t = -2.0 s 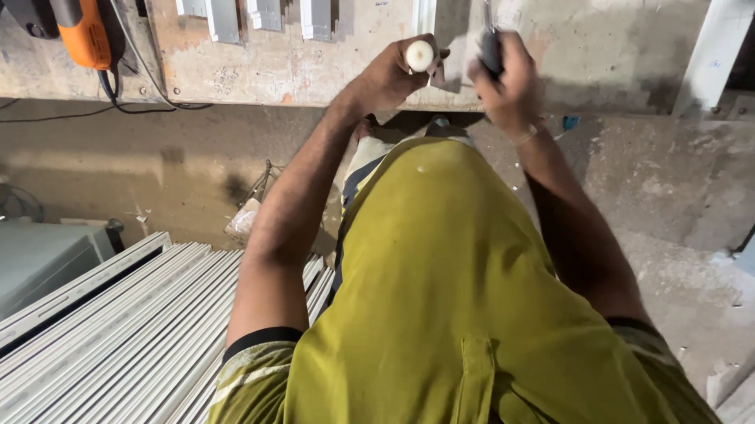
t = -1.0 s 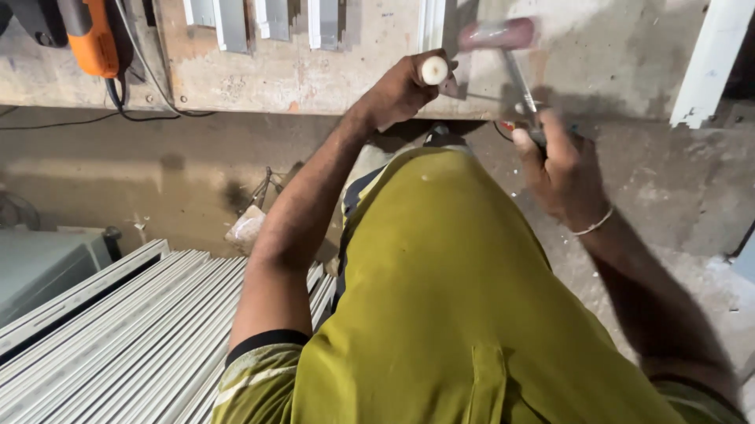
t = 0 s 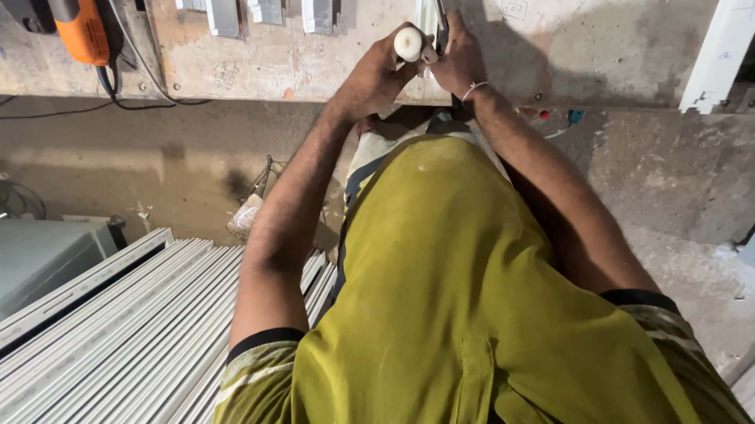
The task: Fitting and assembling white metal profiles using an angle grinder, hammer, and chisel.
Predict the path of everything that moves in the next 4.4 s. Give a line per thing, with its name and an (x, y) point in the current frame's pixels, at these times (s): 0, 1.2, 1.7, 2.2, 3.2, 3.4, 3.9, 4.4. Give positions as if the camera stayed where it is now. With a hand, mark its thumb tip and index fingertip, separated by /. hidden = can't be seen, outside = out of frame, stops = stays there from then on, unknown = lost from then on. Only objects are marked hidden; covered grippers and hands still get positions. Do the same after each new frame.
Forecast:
chisel with cream handle: (409, 46) (422, 49) (409, 41) (418, 43) (427, 41) (432, 40) (440, 43) (401, 38)
red-tipped mallet: (441, 18) (476, 78) (455, 57) (452, 52) (454, 53) (487, 34) (497, 79) (456, 49)
white metal profile: (426, 21) (425, 5) stops
left hand: (423, 66)/(429, 44) (430, 68)/(438, 44) (435, 58)/(434, 37) (431, 62)/(432, 33) (438, 59)/(436, 6) (441, 61)/(437, 27) (444, 63)/(442, 28) (422, 53)/(422, 35)
right hand: (420, 47)/(441, 22) (501, 110)/(513, 89) (463, 76)/(472, 73) (461, 75)/(474, 75) (461, 76)/(470, 73) (489, 79)/(491, 76) (506, 119)/(519, 111) (466, 79)/(475, 77)

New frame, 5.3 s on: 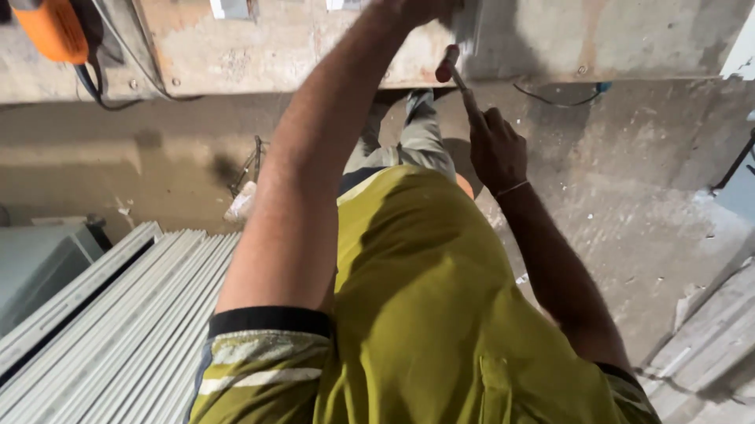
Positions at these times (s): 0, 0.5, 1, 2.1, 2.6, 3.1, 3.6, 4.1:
red-tipped mallet: (467, 99) (464, 102) (512, 104) (561, 34) outside stops
white metal profile: hidden hidden (469, 28) (469, 28) (483, 1) outside outside outside
right hand: (476, 125)/(472, 90) (464, 131)/(464, 91) (487, 127)/(506, 97) (520, 41)/(544, 17) (488, 42)/(499, 41) (434, 39)/(447, 43) (375, 24)/(392, 16) (332, 73)/(338, 46)

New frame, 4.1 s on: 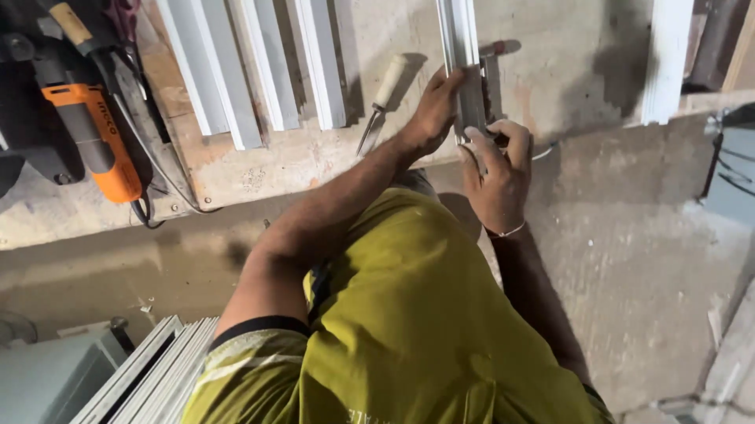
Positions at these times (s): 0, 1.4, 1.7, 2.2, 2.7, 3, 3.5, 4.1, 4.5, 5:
chisel with cream handle: (381, 104) (381, 104) (381, 104) (381, 104) (340, 58) (306, 20) (327, 59) (438, 77) (461, 92) (465, 102)
red-tipped mallet: (491, 77) (491, 77) (491, 77) (491, 77) (491, 77) (498, 101) (486, 164) (484, 162) (481, 161) (493, 162)
white metal profile: (462, 59) (544, 83) (556, 91) (537, 76) (536, 68) stops
left hand: (462, 69)/(483, 79) (516, 73)/(539, 79) (520, 80)/(542, 84) (493, 69)/(508, 82) (406, 57)/(392, 33) (358, 50)/(356, 19) (346, 61)/(334, 28) (470, 94)/(473, 68) (473, 111)/(482, 77) (474, 121)/(482, 90)
right hand: (461, 151)/(470, 134) (528, 159)/(512, 155) (526, 156)/(518, 151) (494, 137)/(496, 132) (487, 127)/(503, 119) (470, 124)/(483, 112) (451, 183)/(452, 177) (449, 178)/(449, 175) (447, 177)/(447, 174) (461, 179)/(458, 177)

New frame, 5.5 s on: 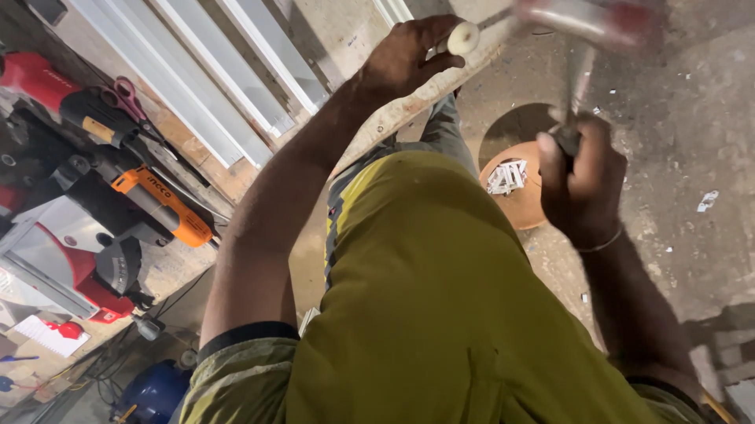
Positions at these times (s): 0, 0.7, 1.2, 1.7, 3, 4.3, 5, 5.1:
chisel with cream handle: (458, 42) (405, 38) (369, 46) (349, 73) (349, 73) (364, 53) (382, 64) (385, 64)
red-tipped mallet: (574, 88) (559, 105) (464, 32) (475, 30) (475, 30) (419, 50) stops
white metal profile: (393, 12) (393, 12) (393, 12) (391, 17) (389, 12) (384, 41) stops
left hand: (466, 67)/(468, 27) (407, 29)/(396, 18) (383, 39)/(367, 39) (422, 55)/(400, 55) (422, 52)/(413, 64) (397, 53)/(384, 40) (415, 70)/(402, 51) (416, 72)/(401, 54)
right hand: (536, 139)/(547, 119) (524, 143)/(530, 133) (471, 57)/(482, 43) (442, 89)/(452, 77) (448, 109)/(454, 96) (460, 84)/(460, 54) stops

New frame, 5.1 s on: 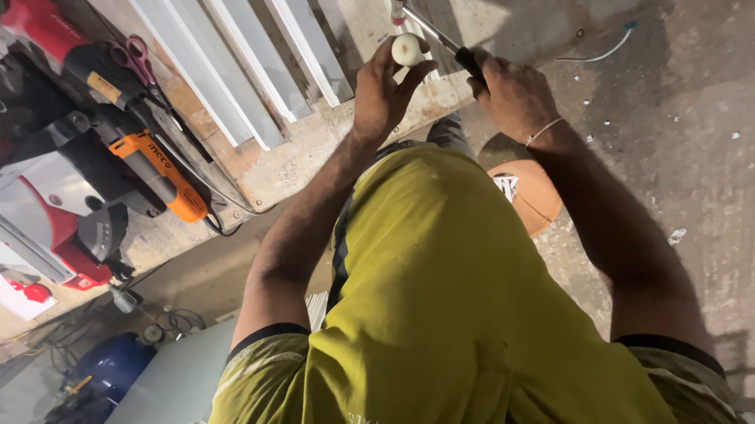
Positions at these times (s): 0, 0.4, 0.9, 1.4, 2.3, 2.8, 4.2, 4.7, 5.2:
chisel with cream handle: (408, 52) (420, 61) (436, 60) (440, 58) hidden hidden (357, 58) stops
red-tipped mallet: (441, 39) (442, 35) (540, 77) (500, 93) (452, 42) stops
white metal profile: (407, 24) (407, 24) (407, 24) (407, 24) outside outside outside outside (349, 34)
left hand: (433, 66)/(420, 46) (447, 74)/(428, 54) (453, 73)/(433, 45) (458, 70)/(437, 51) (403, 60)/(382, 21) (416, 37)/outside (426, 139)/(428, 125) (431, 158)/(432, 148) (399, 110)/(399, 103)
right hand: (472, 82)/(476, 54) (471, 79)/(477, 57) (521, 120)/(541, 89) (519, 150)/(534, 113) (448, 67)/(461, 31) (449, 19)/(436, 4) outside outside outside

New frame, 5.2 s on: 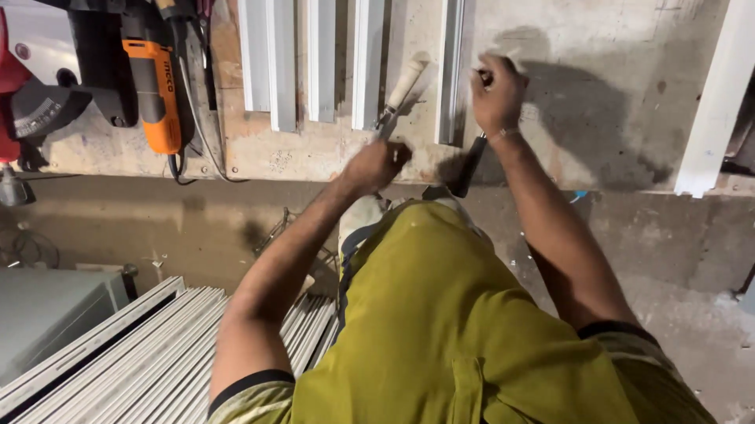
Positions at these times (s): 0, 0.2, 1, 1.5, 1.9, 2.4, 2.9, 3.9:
chisel with cream handle: (395, 104) (398, 57) (428, 90) (436, 96) (436, 96) (437, 95) (451, 107) (423, 87)
red-tipped mallet: (479, 141) (493, 115) (496, 130) (501, 130) (501, 128) (503, 128) (505, 141) (525, 147)
left hand: (405, 158)/(406, 152) (402, 95)/(404, 58) (436, 90)/(429, 65) (440, 108)/(423, 79) (442, 106)/(429, 85) (441, 104)/(431, 85) (453, 120)/(440, 97) (430, 91)/(419, 76)
right hand: (469, 77)/(481, 61) (467, 135)/(494, 115) (488, 159)/(504, 147) (490, 156)/(506, 147) (492, 156)/(509, 146) (494, 157)/(510, 144) (495, 160)/(506, 148) (510, 179)/(524, 144)

